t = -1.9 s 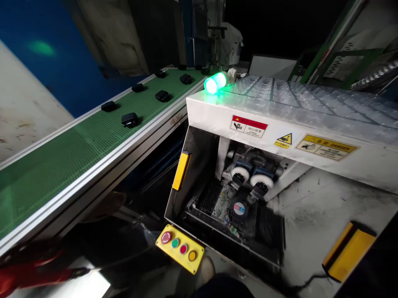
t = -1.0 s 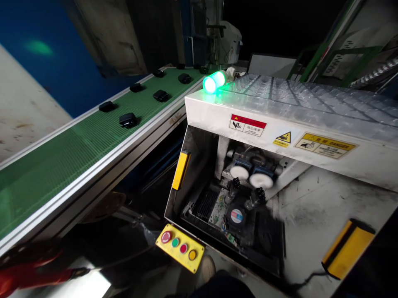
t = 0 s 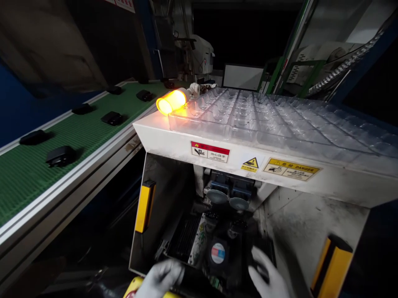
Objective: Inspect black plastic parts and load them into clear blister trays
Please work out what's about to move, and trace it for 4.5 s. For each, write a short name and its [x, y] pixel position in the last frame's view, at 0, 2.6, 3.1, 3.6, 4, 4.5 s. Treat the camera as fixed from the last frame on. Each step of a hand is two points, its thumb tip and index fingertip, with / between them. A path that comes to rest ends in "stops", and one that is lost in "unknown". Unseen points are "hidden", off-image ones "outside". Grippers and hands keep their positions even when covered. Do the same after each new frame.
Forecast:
black plastic part: hidden hidden hidden outside [211, 215] [212, 219]
black plastic part: hidden hidden hidden outside [243, 222] [241, 225]

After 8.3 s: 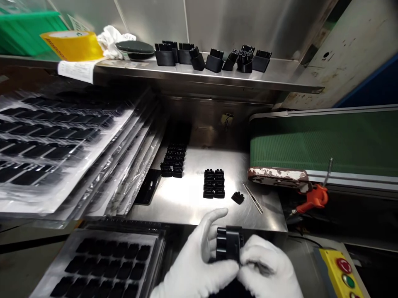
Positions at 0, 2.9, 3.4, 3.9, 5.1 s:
black plastic part: [229, 243] [201, 211] [213, 212] [205, 204] [261, 262]
red air blow gun: [315, 199] hidden hidden hidden [357, 213]
left hand: [232, 275]/[225, 215] [204, 203]/[205, 203] [209, 212]/[210, 202] [213, 201]/[212, 194] outside/[267, 237]

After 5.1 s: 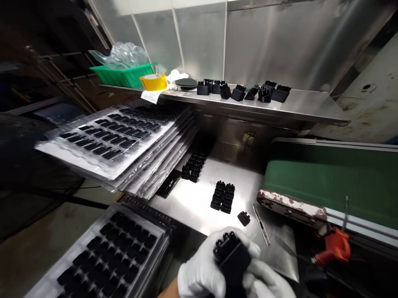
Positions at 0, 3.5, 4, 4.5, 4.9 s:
black plastic part: [244, 218] [244, 218] [244, 218] [244, 217] [222, 229]

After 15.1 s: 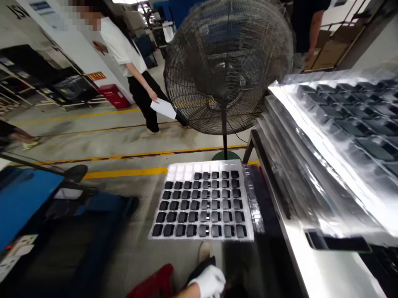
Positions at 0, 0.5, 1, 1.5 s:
black plastic part: [198, 175] [197, 177] [196, 180] [166, 231]

